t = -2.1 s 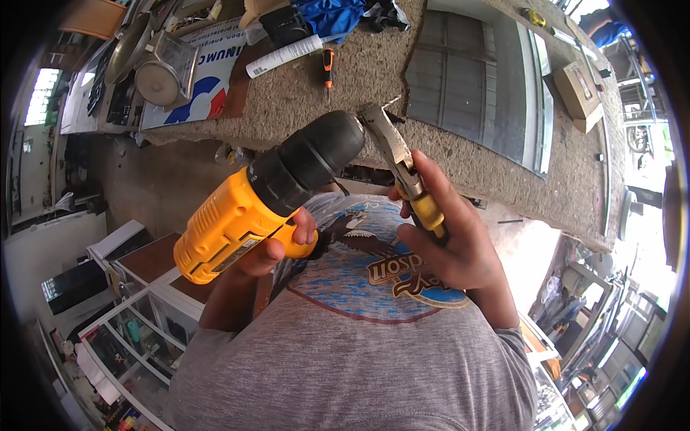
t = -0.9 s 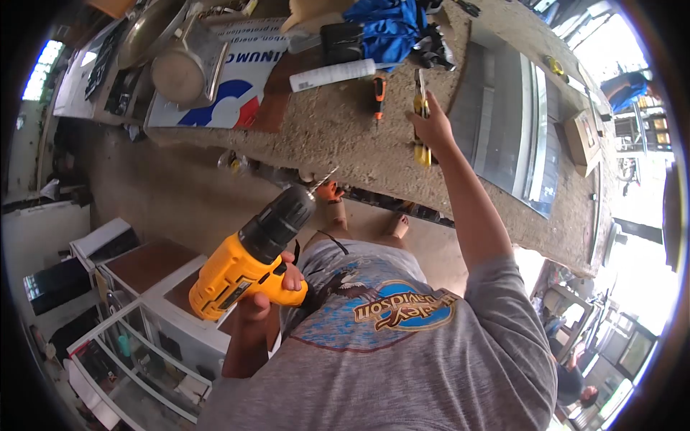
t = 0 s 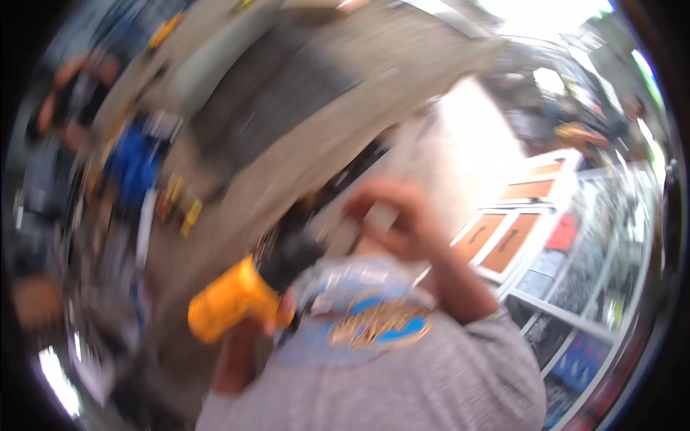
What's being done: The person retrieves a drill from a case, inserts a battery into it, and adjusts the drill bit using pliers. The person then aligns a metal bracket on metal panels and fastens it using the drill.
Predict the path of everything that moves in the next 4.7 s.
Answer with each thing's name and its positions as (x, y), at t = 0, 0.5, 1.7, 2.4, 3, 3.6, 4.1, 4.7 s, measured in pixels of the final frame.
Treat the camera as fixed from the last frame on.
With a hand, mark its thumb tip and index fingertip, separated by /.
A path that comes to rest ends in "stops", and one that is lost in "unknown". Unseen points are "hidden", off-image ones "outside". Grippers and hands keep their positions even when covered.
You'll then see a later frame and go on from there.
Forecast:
yellow cordless drill: (248, 289) (491, 140) (585, 84) (609, 125) (613, 151) (619, 195) (622, 242) (618, 263)
left hand: (264, 339)/(287, 290) (492, 163)/(492, 156) (580, 70)/(579, 72) (614, 130)/(613, 130) (618, 154)/(617, 153) (620, 196)/(620, 195) (622, 245)/(621, 246) (618, 261)/(618, 261)
right hand: (356, 222)/(351, 215) (536, 152)/(529, 148) (586, 86)/(585, 84) (605, 127)/(606, 129) (609, 153)/(610, 154) (618, 197)/(617, 198) (619, 240)/(620, 243) (618, 266)/(618, 266)

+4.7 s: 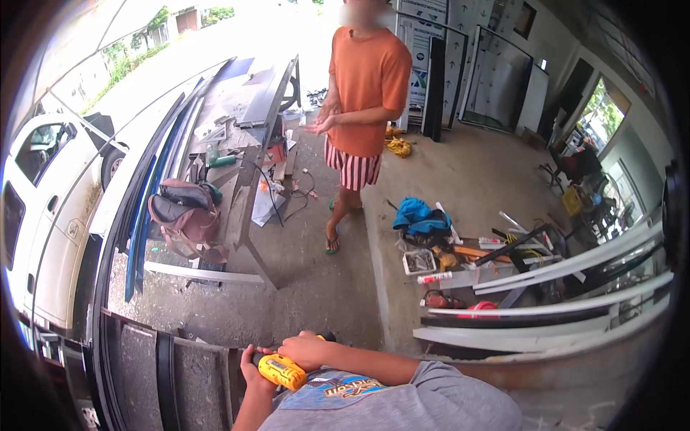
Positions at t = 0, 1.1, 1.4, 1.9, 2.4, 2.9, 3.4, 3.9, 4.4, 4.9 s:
yellow cordless drill: (282, 371) (282, 102) (267, 86) (251, 102) (249, 96) (235, 99) stops
left hand: (254, 345)/(259, 350) (253, 125)/(249, 131) (247, 114)/(242, 119) (253, 116)/(249, 122) (264, 110)/(260, 115) (252, 118)/(249, 122) (249, 125)/(248, 129) stops
right hand: (292, 364)/(288, 357) (278, 109)/(275, 105) (264, 91)/(259, 92) (253, 97)/(249, 96) (248, 92)/(243, 92) (240, 98)/(233, 98) (247, 118)/(249, 120) stops

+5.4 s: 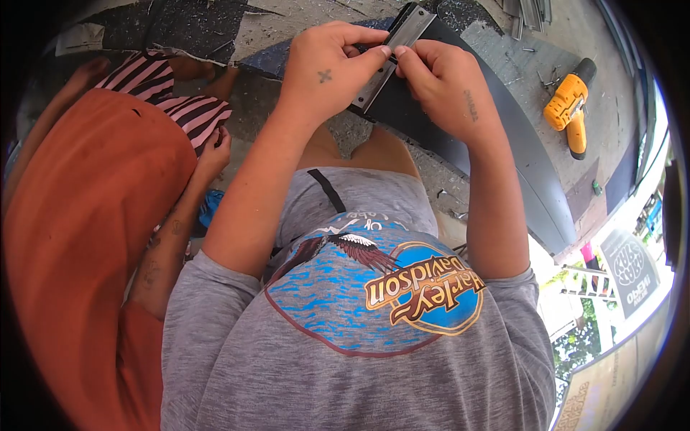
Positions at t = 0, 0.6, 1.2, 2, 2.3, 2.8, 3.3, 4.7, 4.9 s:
yellow cordless drill: (569, 101) (569, 101) (569, 101) (617, 158) (550, 116) (522, 79) (523, 80) (505, 68) (505, 69)
left hand: (383, 54)/(380, 37) (383, 55)/(381, 39) (374, 46)/(374, 29) (375, 57)/(367, 42) (379, 52)/(366, 38) (379, 53)/(371, 47) (380, 52)/(371, 46) (381, 49)/(376, 48) (380, 51)/(375, 49)
right hand: (404, 54)/(413, 72) (402, 54)/(413, 68) (459, 58)/(465, 66) (591, 171)/(601, 148) (533, 182)/(525, 136) (493, 147)/(489, 112) (491, 150)/(488, 112) (491, 143)/(493, 116) (489, 143)/(492, 119)

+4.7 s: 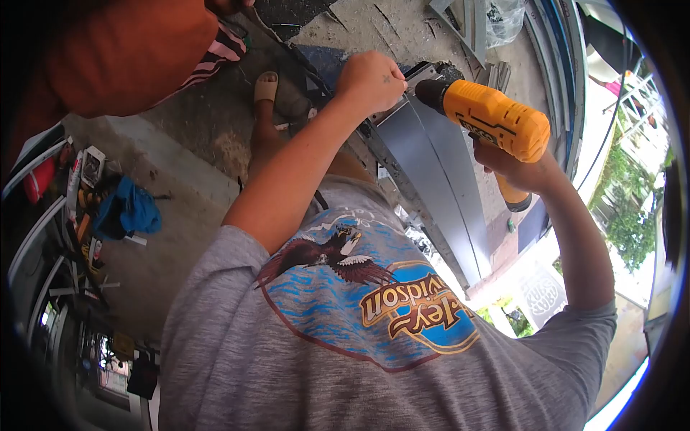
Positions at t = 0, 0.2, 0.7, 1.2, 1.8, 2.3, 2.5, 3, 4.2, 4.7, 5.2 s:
right hand: (478, 154)/(477, 140) (477, 153)/(477, 142) (477, 155)/(477, 137) (479, 151)/(479, 137) (484, 153)/(481, 122) (487, 152)/(484, 121) (485, 152)/(482, 123) (488, 146)/(489, 125) (490, 149)/(485, 122) stops

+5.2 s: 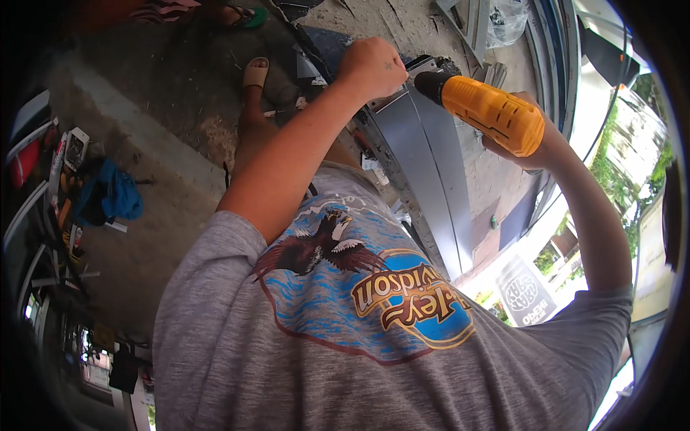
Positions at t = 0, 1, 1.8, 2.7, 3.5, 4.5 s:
yellow cordless drill: (485, 110) (482, 115) (554, 134) (497, 168) stops
small metal rivet: hidden hidden hidden hidden (480, 116) (446, 82)
left hand: (404, 73)/(397, 71) (403, 74)/(397, 71) (406, 76)/(397, 71) (399, 73)/(389, 68) (401, 74)/(391, 68) (407, 47)/(410, 38)
right hand: (484, 140)/(484, 114) (486, 138)/(488, 122) (535, 159)/(532, 132) (491, 155)/(502, 148) (481, 121)/(481, 116) (453, 91)/(447, 82)

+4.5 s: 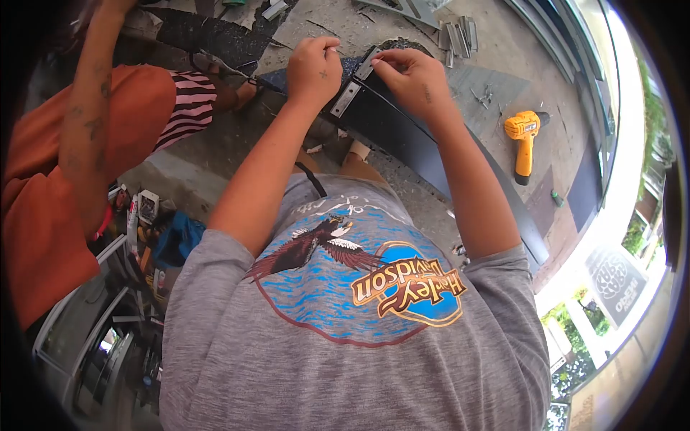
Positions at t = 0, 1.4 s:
small metal rivet: (373, 61) (359, 75)
left hand: (334, 51)/(335, 42) (254, 160)/(254, 148)
right hand: (380, 65)/(379, 60) (366, 75)/(366, 66)

